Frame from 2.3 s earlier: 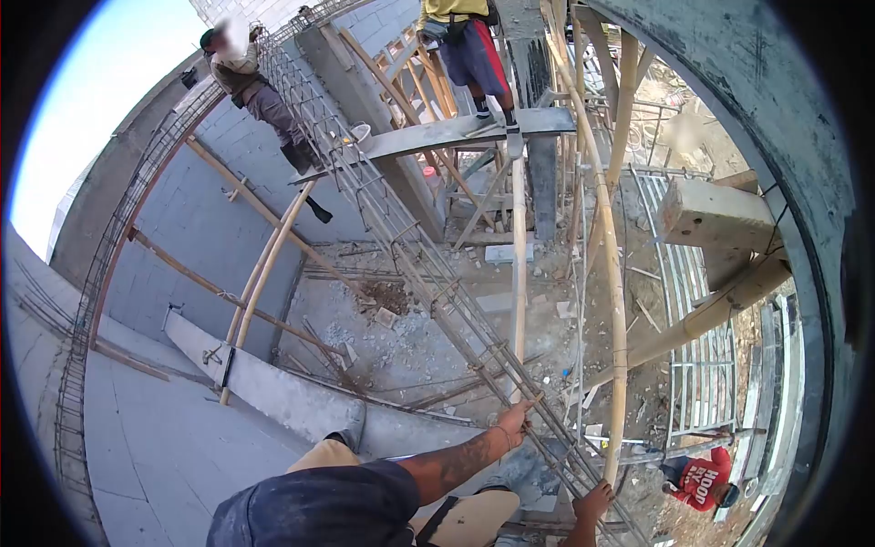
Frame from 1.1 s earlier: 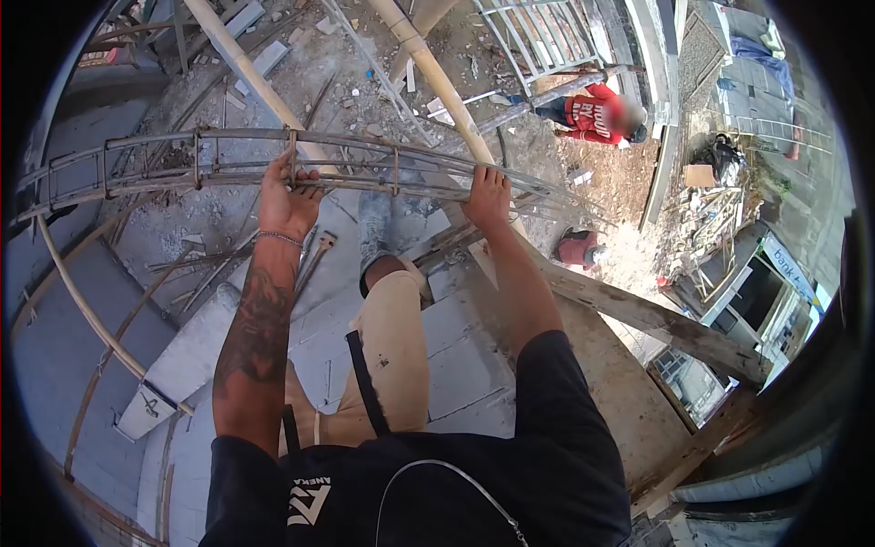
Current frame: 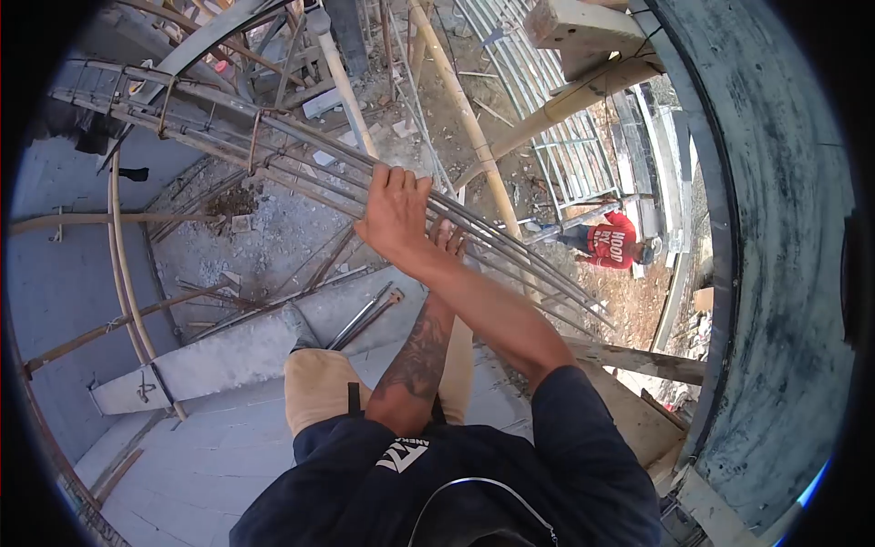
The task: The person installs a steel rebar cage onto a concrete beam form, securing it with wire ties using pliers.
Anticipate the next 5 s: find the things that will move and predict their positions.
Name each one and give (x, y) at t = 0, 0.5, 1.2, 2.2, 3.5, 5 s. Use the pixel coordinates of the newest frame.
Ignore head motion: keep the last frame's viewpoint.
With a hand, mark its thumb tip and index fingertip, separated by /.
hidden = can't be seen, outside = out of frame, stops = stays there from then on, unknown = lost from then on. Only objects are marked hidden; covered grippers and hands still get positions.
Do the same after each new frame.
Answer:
long steel rebar cage: (260, 144) (222, 156) (194, 121) (235, 115) hidden hidden
left hand: (436, 229)/(437, 222) (342, 212)/(365, 224) (369, 190)/(379, 191) (406, 215)/(453, 196) (199, 360)/(233, 278) unknown
right hand: (365, 220)/(381, 180) (456, 303)/(509, 237) (534, 305)/(545, 289) (588, 307)/(602, 290) (99, 301)/(94, 249) unknown

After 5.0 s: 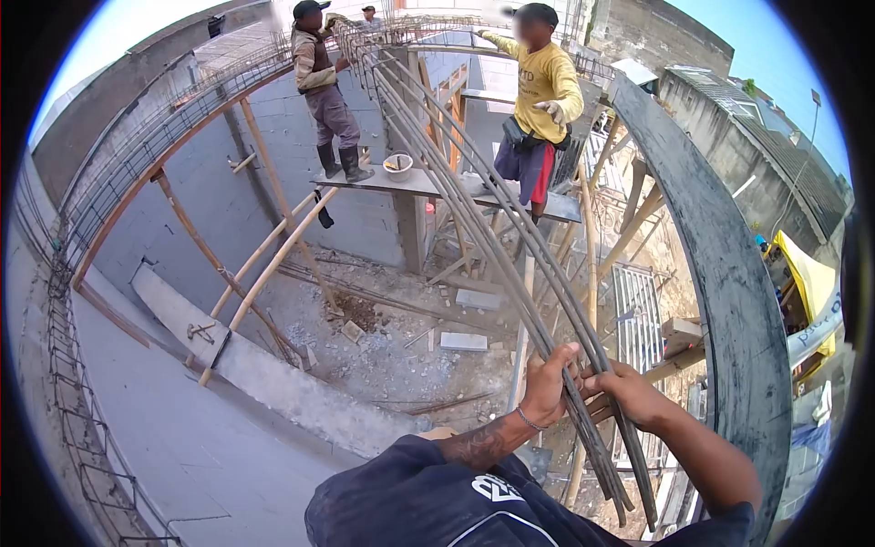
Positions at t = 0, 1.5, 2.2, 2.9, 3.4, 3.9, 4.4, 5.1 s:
long steel rebar cage: (444, 171) (386, 10) (292, 89) (303, 84) (329, 76) (353, 76) (368, 2) (667, 21)
left hand: (571, 344)/(565, 359) outside (332, 309)/(349, 315) (353, 398)/(356, 406) (310, 137)/(359, 152) (341, 112)/(370, 130) (326, 4)/(357, 20) (352, 397)/(340, 396)
right hand: (588, 382)/(580, 386) outside (302, 137)/(328, 115) (310, 169)/(360, 155) (316, 149)/(371, 143) (457, 212)/(476, 195) (501, 499)/(502, 503) (506, 515)/(510, 515)

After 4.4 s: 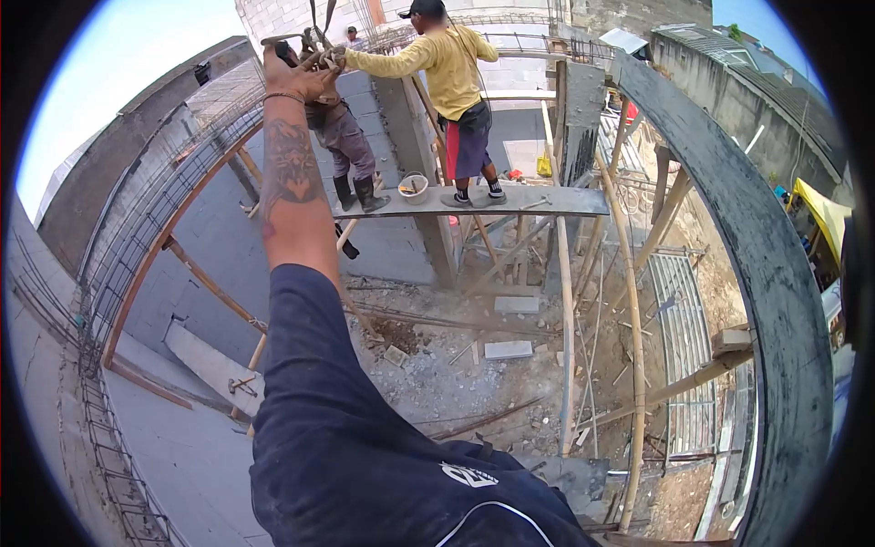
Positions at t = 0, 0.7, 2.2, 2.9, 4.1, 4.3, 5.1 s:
long steel rebar cage: (317, 48) (733, 23) stops
left hand: (282, 50)/(325, 59) (404, 449)/(392, 448) (563, 424)/(557, 425) (617, 422)/(606, 413) (726, 349)/(730, 323) stops

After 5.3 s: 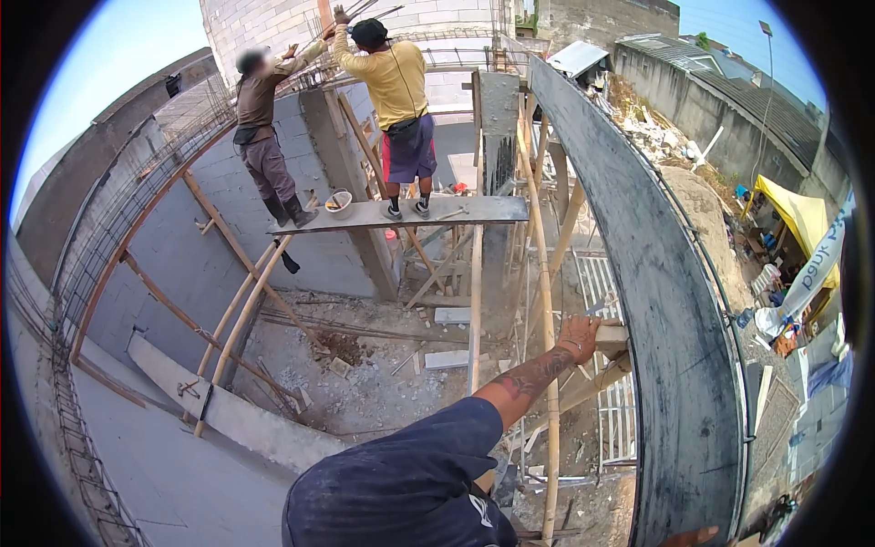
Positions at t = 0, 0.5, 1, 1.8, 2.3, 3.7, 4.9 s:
left hand: (590, 344)/(595, 319) (591, 346)/(595, 318) (602, 347)/(593, 323) (602, 344)/(593, 327) (599, 345)/(596, 325) (551, 319)/(545, 304) (496, 368)/(486, 359)
right hand: (725, 520)/(739, 539) (725, 519)/(739, 537) (561, 480)/(567, 474) (635, 436)/(640, 426) (627, 447)/(642, 436) (595, 373)/(613, 377) (601, 383)/(610, 375)

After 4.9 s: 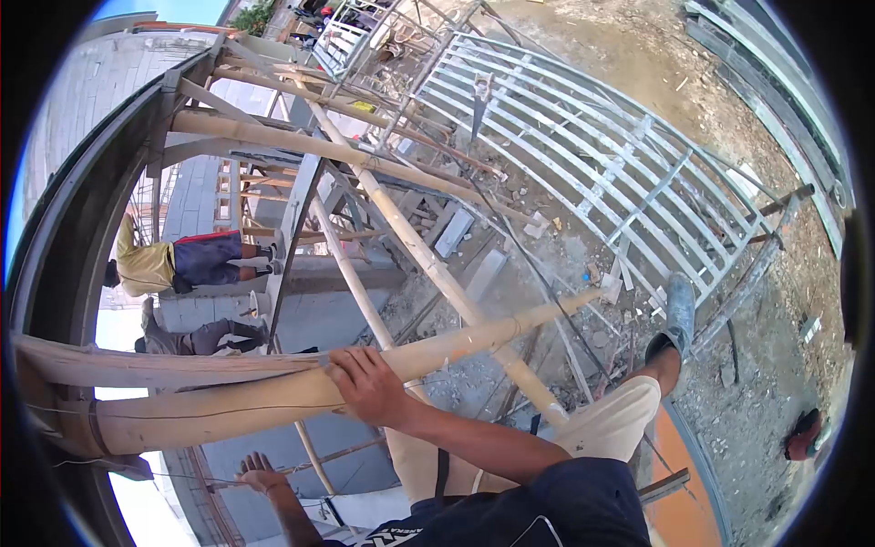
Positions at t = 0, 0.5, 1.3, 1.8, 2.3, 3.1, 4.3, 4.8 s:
thin tie wire: hidden hidden hidden hidden hidden hidden (52, 199) (281, 11)
left hand: (226, 473)/(231, 459) (277, 386)/(256, 408) (300, 391)/(286, 411) (325, 400)/(306, 404) (328, 415)/(321, 418) unknown
right hand: (337, 398)/(331, 371) (374, 450)/(350, 410) (776, 287)/(773, 290) outside unknown

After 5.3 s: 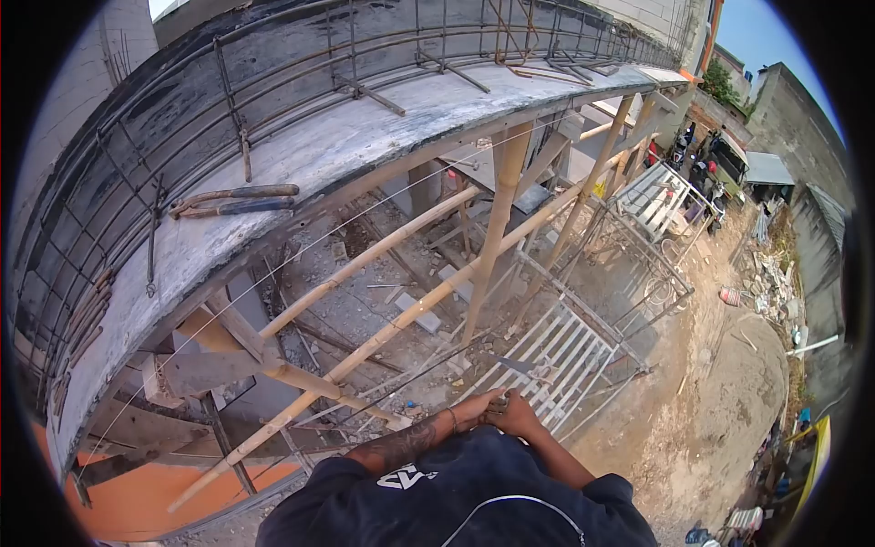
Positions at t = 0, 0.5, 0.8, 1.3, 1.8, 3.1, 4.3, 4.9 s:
thin tie wire: (498, 398) (445, 370) (440, 375) (444, 379) (447, 361) (408, 394) (425, 403) (433, 388)
left hand: (502, 387)/(507, 401) (439, 360)/(446, 374) (436, 370)/(444, 382) (444, 377)/(453, 382) (446, 360)/(455, 358) (428, 407)/(423, 402) (430, 408)/(432, 397) (426, 385)/(428, 379)
right hand: (486, 416)/(512, 393) (445, 392)/(451, 372) (445, 380)/(440, 382) (442, 390)/(437, 387) (448, 383)/(457, 363) (440, 413)/(429, 424) (427, 411)/(414, 415) (445, 399)/(448, 411)

